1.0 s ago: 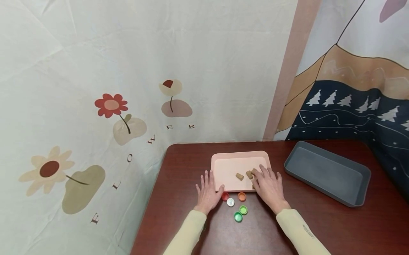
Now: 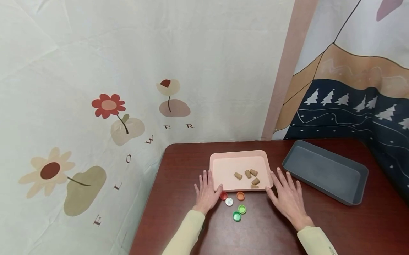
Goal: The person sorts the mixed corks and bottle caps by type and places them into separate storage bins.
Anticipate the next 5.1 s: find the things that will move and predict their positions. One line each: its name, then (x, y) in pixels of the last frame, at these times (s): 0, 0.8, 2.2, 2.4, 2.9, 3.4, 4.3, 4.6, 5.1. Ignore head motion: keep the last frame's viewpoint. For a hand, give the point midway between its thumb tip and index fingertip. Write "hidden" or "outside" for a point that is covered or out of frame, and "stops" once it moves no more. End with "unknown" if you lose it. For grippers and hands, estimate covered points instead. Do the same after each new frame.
pink tray: (240, 171) (240, 171) (240, 171) (241, 170) (234, 171) (227, 170) stops
dark gray tray: (325, 171) (325, 171) (322, 173) (317, 175) (305, 177) (295, 175) stops
left hand: (210, 178) (210, 178) (205, 179) (202, 179) (196, 184) (199, 189) (236, 221) (237, 223) (234, 219)
right hand: (264, 181) (300, 180) (351, 181) (347, 183) (334, 181) (318, 178) stops

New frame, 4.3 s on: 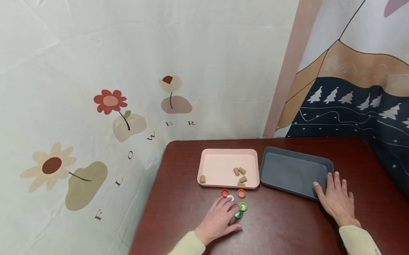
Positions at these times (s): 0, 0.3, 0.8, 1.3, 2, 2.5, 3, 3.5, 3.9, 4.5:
dark green bottle cap: (239, 215) (239, 215) (239, 215) (244, 206) (262, 185) (271, 175) (275, 173) (273, 177) (270, 179) (270, 179)
left hand: (236, 218) (237, 220) (234, 216) (241, 207) (259, 185) (267, 176) (270, 174) (273, 174) stops

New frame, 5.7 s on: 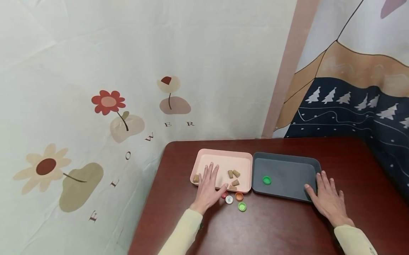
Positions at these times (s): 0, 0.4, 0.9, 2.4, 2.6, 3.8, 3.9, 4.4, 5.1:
lime green bottle cap: (242, 206) (242, 206) (242, 206) (242, 206) (244, 207) (261, 175) (261, 173) hidden hidden
left hand: (217, 176) (213, 184) (229, 204) (239, 212) (242, 213) (255, 176) (256, 173) (257, 169) (256, 168)

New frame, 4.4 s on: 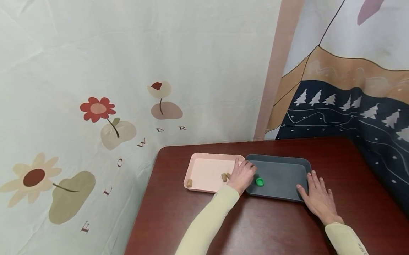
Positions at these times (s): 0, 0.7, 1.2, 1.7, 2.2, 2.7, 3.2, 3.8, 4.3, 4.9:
left hand: (250, 171) (248, 170) (251, 171) (250, 172) (252, 167) (239, 173) (225, 183) (215, 198) (218, 209) (222, 210)

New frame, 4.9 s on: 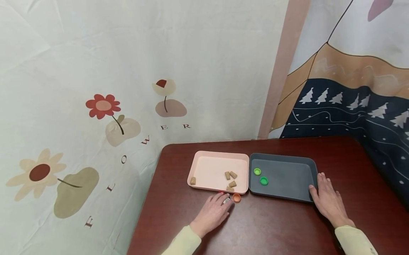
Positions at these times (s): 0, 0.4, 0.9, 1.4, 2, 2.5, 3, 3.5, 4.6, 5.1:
white bottle cap: (226, 200) (227, 202) (227, 205) (227, 207) (229, 206) (231, 201) (250, 192) (269, 187) (281, 181) (278, 182)
left hand: (226, 208) (226, 206) (222, 207) (221, 207) (223, 207) (226, 201) (246, 194) (265, 188) (276, 181) (275, 183)

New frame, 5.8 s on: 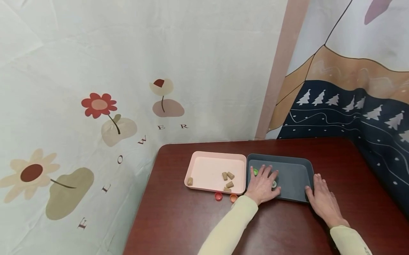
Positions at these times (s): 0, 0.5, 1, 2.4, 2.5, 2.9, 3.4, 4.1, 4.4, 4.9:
left hand: (274, 180) (270, 179) (257, 185) (232, 206) stops

